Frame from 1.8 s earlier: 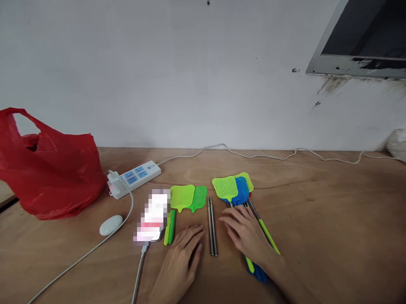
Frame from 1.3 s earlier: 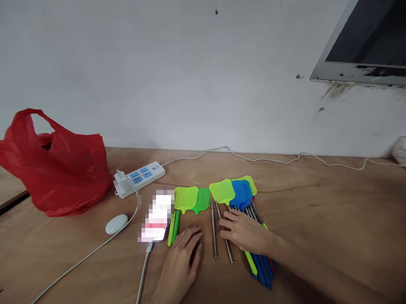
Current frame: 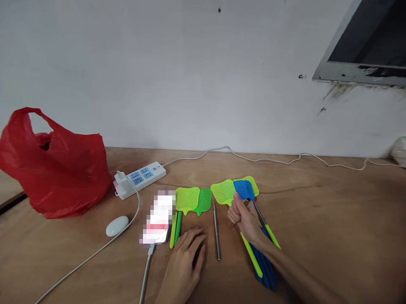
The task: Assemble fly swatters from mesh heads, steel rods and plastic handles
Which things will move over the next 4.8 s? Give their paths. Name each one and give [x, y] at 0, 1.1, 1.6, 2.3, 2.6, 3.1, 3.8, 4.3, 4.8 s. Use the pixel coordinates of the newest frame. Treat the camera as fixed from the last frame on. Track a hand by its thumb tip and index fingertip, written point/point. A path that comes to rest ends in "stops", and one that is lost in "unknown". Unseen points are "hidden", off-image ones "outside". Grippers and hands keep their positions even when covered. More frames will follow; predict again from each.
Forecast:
steel telescopic rod: [239, 208] [225, 228] stops
lime green mesh head: [223, 192] [223, 192] [223, 192] [255, 185] [272, 195] [276, 201] [264, 211] [278, 213] [282, 213]
steel telescopic rod: [239, 216] [239, 216] [239, 216] [260, 223] [260, 225] [256, 225] [240, 239] [247, 242] [243, 241]
lime green plastic handle: [252, 256] [252, 256] [252, 256] [257, 265] [237, 252] [225, 244] [214, 259] [214, 262] [207, 260]
left hand: [201, 246]/[210, 235] [202, 245]/[211, 236] [209, 246]/[213, 234] [211, 243]/[213, 233] [210, 249]/[216, 246] [212, 248]/[211, 253] [219, 251]/[220, 256] [216, 256]/[218, 258] [211, 252]/[210, 259]
right hand: [238, 190]/[245, 212] [232, 248]/[222, 232] [237, 220]/[239, 223] [250, 214]/[249, 220] [252, 214]/[247, 220] [259, 215]/[247, 214] [242, 225]/[239, 227] [253, 225]/[251, 227] [255, 222]/[253, 223]

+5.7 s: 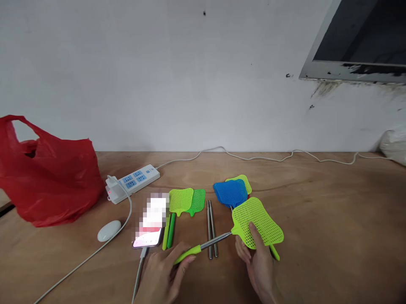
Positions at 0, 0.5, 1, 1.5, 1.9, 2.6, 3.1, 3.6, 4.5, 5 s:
lime green mesh head: [256, 224] [254, 220] [248, 224] [269, 206] [235, 210] [194, 191] [194, 191] [195, 190] [195, 198] [193, 199]
steel telescopic rod: [215, 241] [215, 238] [213, 248] [190, 237] [188, 231] [181, 230] [194, 224] [222, 202] [242, 196] [252, 204]
lime green plastic handle: [187, 254] [197, 248] [166, 285] [145, 289] [157, 285] [179, 278] [219, 246] [235, 227] [243, 233] [231, 234]
left hand: [192, 253]/[193, 252] [208, 246]/[209, 248] [219, 243]/[219, 254] [197, 235]/[200, 241] [188, 231]/[195, 226] [186, 218]/[192, 223] [190, 215]/[194, 215] [196, 206]/[194, 197] [196, 218]/[197, 209] [193, 219]/[194, 210]
right hand: [250, 221]/[251, 240] [244, 221]/[246, 240] [241, 225]/[239, 228] [261, 208]/[262, 217] [240, 211]/[237, 216] [228, 216]/[221, 218] [210, 245]/[208, 254] [232, 221]/[225, 232] [240, 217]/[232, 215] [243, 215]/[234, 218]

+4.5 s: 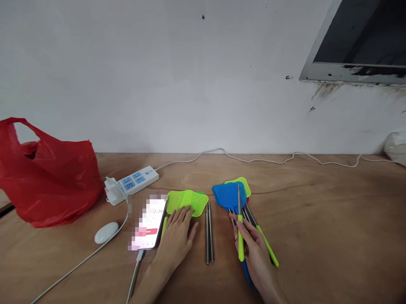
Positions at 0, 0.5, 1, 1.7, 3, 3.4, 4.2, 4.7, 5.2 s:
steel telescopic rod: [240, 199] [250, 208] [239, 221] [242, 223] [250, 225] [248, 238] [247, 240] [245, 241] [228, 242]
lime green plastic handle: [240, 238] [228, 239] [206, 239] [215, 245] hidden [192, 235] [190, 233] [173, 227] [173, 231]
left hand: [194, 222]/[195, 212] [190, 223]/[192, 213] [205, 240]/[204, 249] [205, 250]/[206, 270] unknown
right hand: [238, 222]/[230, 219] [240, 220]/[232, 222] [232, 222]/[226, 223] [239, 221]/[233, 227] [270, 199]/[275, 224] [264, 208]/[272, 233] [262, 212]/[269, 235] [259, 212]/[266, 235] [249, 213]/[252, 232]

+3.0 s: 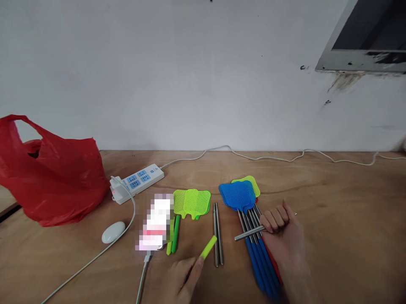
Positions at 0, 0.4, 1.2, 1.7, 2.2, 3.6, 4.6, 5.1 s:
steel telescopic rod: [262, 228] [260, 241] [258, 243] [256, 245] [239, 246] [221, 244] [218, 246] [223, 239]
lime green plastic handle: hidden [200, 236] [197, 235] [180, 227] [181, 232] stops
right hand: [283, 201]/[290, 227] [276, 210]/[285, 237] [274, 214]/[283, 239] [270, 214]/[280, 239] [261, 216]/[265, 236] [266, 219]/[277, 240] [249, 230]/[249, 252] [239, 230]/[233, 231]

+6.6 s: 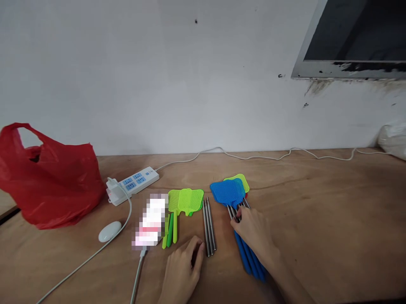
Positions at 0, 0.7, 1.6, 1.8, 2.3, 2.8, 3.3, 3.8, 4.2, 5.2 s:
blue mesh head: [230, 192] [240, 179] [258, 201] [262, 201] [259, 206] [275, 203] [274, 205] [263, 202] [260, 204] [262, 193]
steel telescopic rod: hidden [243, 211] [233, 231] [233, 230] [225, 230] [226, 226] [226, 228] [226, 236] [229, 234] [238, 244]
blue plastic handle: hidden [247, 253] [208, 263] [208, 260] [197, 256] [182, 254] [181, 256] [201, 268] [205, 263] [184, 227]
left hand: [200, 243]/[203, 253] [199, 245]/[201, 257] [210, 261]/[209, 271] [208, 261]/[209, 264] [203, 252]/[204, 259] [186, 253]/[188, 253] [188, 251]/[188, 252] [207, 260]/[207, 271] [208, 261]/[212, 264] [179, 225]/[174, 219]
right hand: [237, 218]/[238, 218] [240, 208]/[242, 214] [240, 218]/[236, 223] [243, 218]/[238, 223] [237, 220]/[235, 220] [253, 212]/[252, 214] [253, 213]/[254, 221] [236, 223]/[235, 232] [232, 228]/[226, 233] [246, 216]/[242, 223]

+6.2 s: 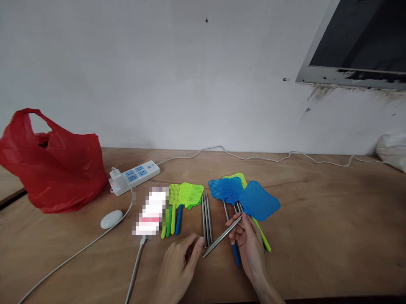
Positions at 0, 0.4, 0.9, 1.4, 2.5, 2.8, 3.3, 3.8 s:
blue mesh head: [259, 201] [250, 200] [249, 211] [235, 218] [233, 208] [199, 214] stops
steel telescopic rod: [223, 236] [220, 231] [209, 228] [189, 252] [179, 233] [179, 234] [195, 230] [216, 223]
left hand: [203, 239]/[201, 256] [203, 244]/[199, 259] [198, 233]/[197, 243] [214, 233]/[214, 245] [188, 227]/[191, 236] [186, 229]/[191, 230] [192, 203]/[190, 212] [199, 214]/[201, 210]
right hand: [243, 213]/[235, 218] [239, 214]/[233, 216] [247, 210]/[250, 226] [236, 217]/[238, 236] [242, 204]/[242, 220] [227, 195]/[223, 192] [212, 227]/[207, 236] [213, 233]/[216, 236]

